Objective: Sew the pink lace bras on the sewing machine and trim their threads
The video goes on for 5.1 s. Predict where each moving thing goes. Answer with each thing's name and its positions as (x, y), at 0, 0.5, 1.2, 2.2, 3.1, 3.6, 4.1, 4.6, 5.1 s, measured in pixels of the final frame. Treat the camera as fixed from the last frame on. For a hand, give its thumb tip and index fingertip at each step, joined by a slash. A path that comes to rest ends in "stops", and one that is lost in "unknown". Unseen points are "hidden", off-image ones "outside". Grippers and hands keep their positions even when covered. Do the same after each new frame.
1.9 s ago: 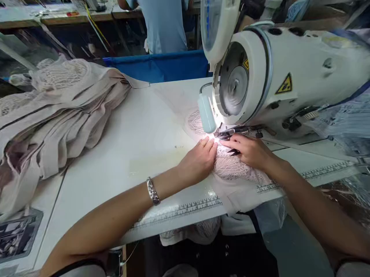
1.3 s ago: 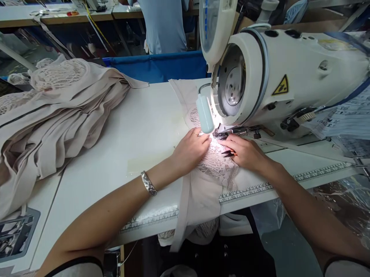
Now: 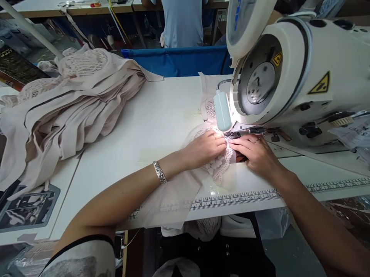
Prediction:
pink lace bra: (206, 131) (203, 128) (201, 130) (199, 130) (194, 123) (198, 116) (195, 121) stops
pink lace bra: (78, 66) (78, 66) (78, 66) (78, 66) (78, 66) (78, 66) (71, 77) (67, 81) (126, 166)
thread snips: (241, 158) (245, 159) (243, 161) hidden hidden hidden (255, 180) (258, 189) (328, 254)
left hand: (221, 146)/(219, 153) (222, 146)/(223, 151) (224, 148)/(223, 150) (226, 154)/(231, 152) (211, 138)/(221, 143) (181, 123)/(178, 106) (46, 115)/(39, 110) (45, 119)/(41, 116) unknown
right hand: (246, 149)/(225, 146) (243, 148)/(226, 147) (242, 149)/(226, 149) (244, 147)/(230, 148) (248, 150)/(229, 143) (257, 165)/(238, 156) (257, 179)/(239, 173) (259, 188)/(239, 180) (271, 230)/(255, 247)

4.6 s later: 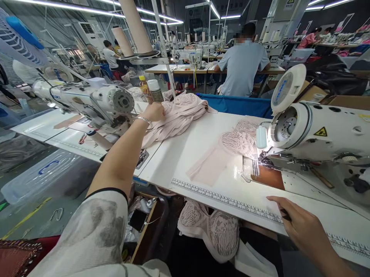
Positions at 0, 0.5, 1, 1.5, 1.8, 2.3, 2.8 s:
pink lace bra: (176, 105) (216, 140) (239, 197) (242, 248) (244, 256) (248, 263) (248, 267)
thread snips: (284, 213) (314, 212) (259, 206) (271, 250) (278, 252) (285, 251) hidden
left hand: (164, 119)/(163, 118) (201, 136)/(218, 124) (224, 178)/(235, 180) (241, 243)/(226, 236) (238, 259)/(244, 248) (238, 263)/(246, 253) (239, 263)/(247, 258)
right hand: (286, 213)/(266, 199) (281, 195)/(270, 210) (260, 208)/(251, 209) (268, 250)/(270, 261) (263, 248)/(274, 263) (261, 243)/(281, 267) (256, 269)/(258, 270)

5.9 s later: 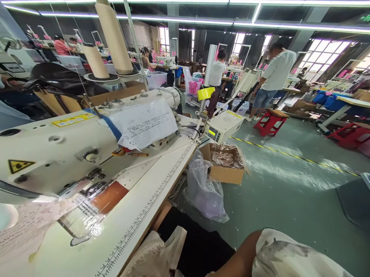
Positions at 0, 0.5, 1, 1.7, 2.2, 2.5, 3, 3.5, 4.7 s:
pink lace bra: hidden hidden (51, 272) (114, 220) (109, 222) (110, 223) (110, 223) (111, 222) (94, 235)
thread snips: hidden hidden (128, 261) (120, 191) (107, 195) (107, 200) (106, 206) (105, 205) (117, 214)

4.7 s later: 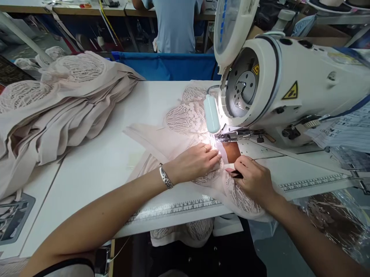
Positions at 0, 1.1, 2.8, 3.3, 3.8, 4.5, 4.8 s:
pink lace bra: (184, 116) (184, 116) (184, 116) (185, 100) (140, 82) (118, 83) hidden
pink lace bra: (223, 175) (223, 164) (224, 152) (222, 152) (226, 152) stops
thread snips: (234, 173) (232, 157) hidden (252, 144) (214, 177) (179, 124) (205, 156)
left hand: (219, 164)/(218, 162) (221, 163)/(215, 155) (220, 160)/(215, 147) (195, 114)/(196, 113) (97, 55)/(121, 50) (58, 52)/(102, 46) unknown
right hand: (227, 166)/(237, 173) (238, 154)/(219, 145) (238, 147)/(221, 147) (243, 143)/(242, 136) (202, 173)/(204, 187) (181, 108)/(181, 116) (191, 144)/(185, 162)

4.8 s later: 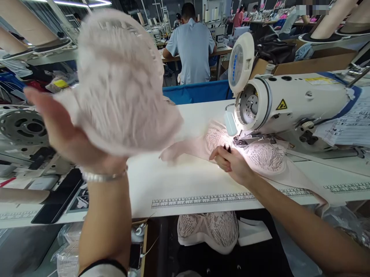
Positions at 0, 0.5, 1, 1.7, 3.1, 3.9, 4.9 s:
pink lace bra: (119, 88) (202, 235) outside outside outside outside (246, 256)
thread snips: (227, 151) (246, 216) outside (275, 242) outside outside (286, 238)
left hand: (54, 97)/(126, 86) outside/(223, 275) outside (222, 255)/(209, 258) (237, 240)/(234, 237) (255, 275)/(251, 276) (216, 234)/(215, 235)
right hand: (217, 142)/(212, 157) (226, 218)/(234, 226) outside (263, 252)/(276, 257) outside outside (266, 234)/(270, 239)

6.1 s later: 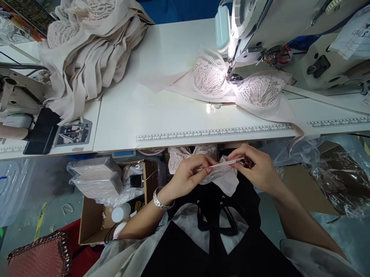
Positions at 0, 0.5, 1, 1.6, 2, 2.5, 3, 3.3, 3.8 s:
pink lace bra: (221, 174) (221, 172) (221, 172) (223, 173) (227, 179) (224, 174) (224, 177) (223, 174) (264, 213)
thread snips: (246, 162) (250, 156) (246, 158) (252, 154) (244, 159) hidden hidden hidden (332, 237)
left hand: (213, 167)/(208, 176) (214, 164)/(206, 173) (212, 165)/(206, 173) (215, 165)/(205, 173) (230, 168)/(223, 170) (229, 161)/(225, 165) (229, 163)/(225, 168) (226, 161)/(222, 165) (233, 182)/(246, 174)
right hand: (229, 160)/(229, 160) (229, 158)/(231, 157) (228, 159)/(233, 162) (229, 158)/(239, 157) (225, 163)/(233, 161) (236, 155)/(230, 165) (222, 161)/(225, 161) (237, 161)/(232, 161) (321, 263)/(308, 244)

